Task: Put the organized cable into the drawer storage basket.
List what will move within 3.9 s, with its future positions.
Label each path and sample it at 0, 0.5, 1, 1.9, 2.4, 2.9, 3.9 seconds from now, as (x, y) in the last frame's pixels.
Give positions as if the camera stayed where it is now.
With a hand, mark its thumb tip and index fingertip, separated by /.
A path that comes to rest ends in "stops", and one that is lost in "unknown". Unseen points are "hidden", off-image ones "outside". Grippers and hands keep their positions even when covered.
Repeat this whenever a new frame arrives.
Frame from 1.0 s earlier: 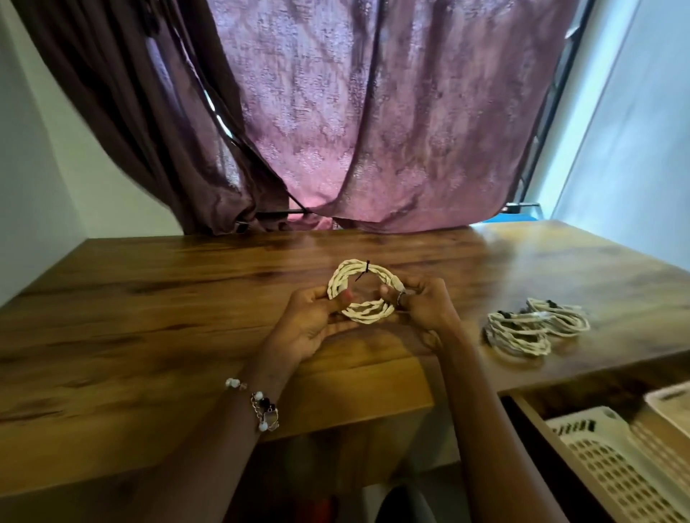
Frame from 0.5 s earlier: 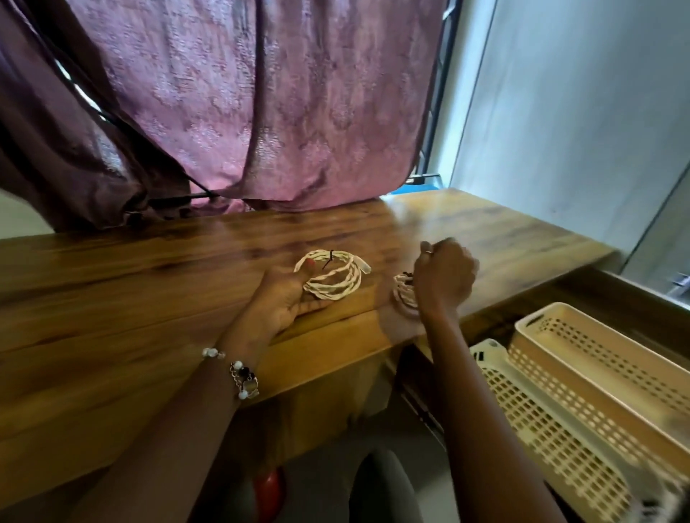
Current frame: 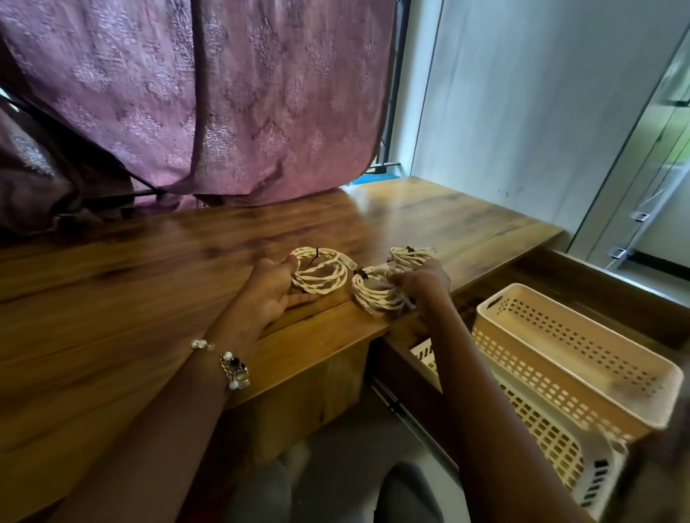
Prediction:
coiled cream cable with black tie: (320, 271) (417, 247) (538, 324) (533, 337) stops
coiled cream cable with black tie: (378, 289) (505, 299) (601, 362) (599, 380) stops
coiled cream cable with black tie: (411, 257) (411, 257) (411, 257) (411, 257) (414, 258) (492, 310) (501, 406)
wooden desk drawer: (534, 372) (534, 372) (534, 372) (534, 372) (534, 372) (534, 372) (524, 383)
left hand: (299, 259)/(302, 263) (395, 244)/(402, 251) (530, 305)/(518, 307) (493, 247)/(495, 251) (389, 239)/(390, 249) (471, 295)/(467, 301) (515, 360)/(519, 353)
right hand: (384, 272)/(403, 279) (508, 286)/(509, 295) (602, 350)/(615, 350) (563, 275)/(563, 278) (431, 244)/(433, 259) (516, 298)/(505, 302) (662, 414)/outside

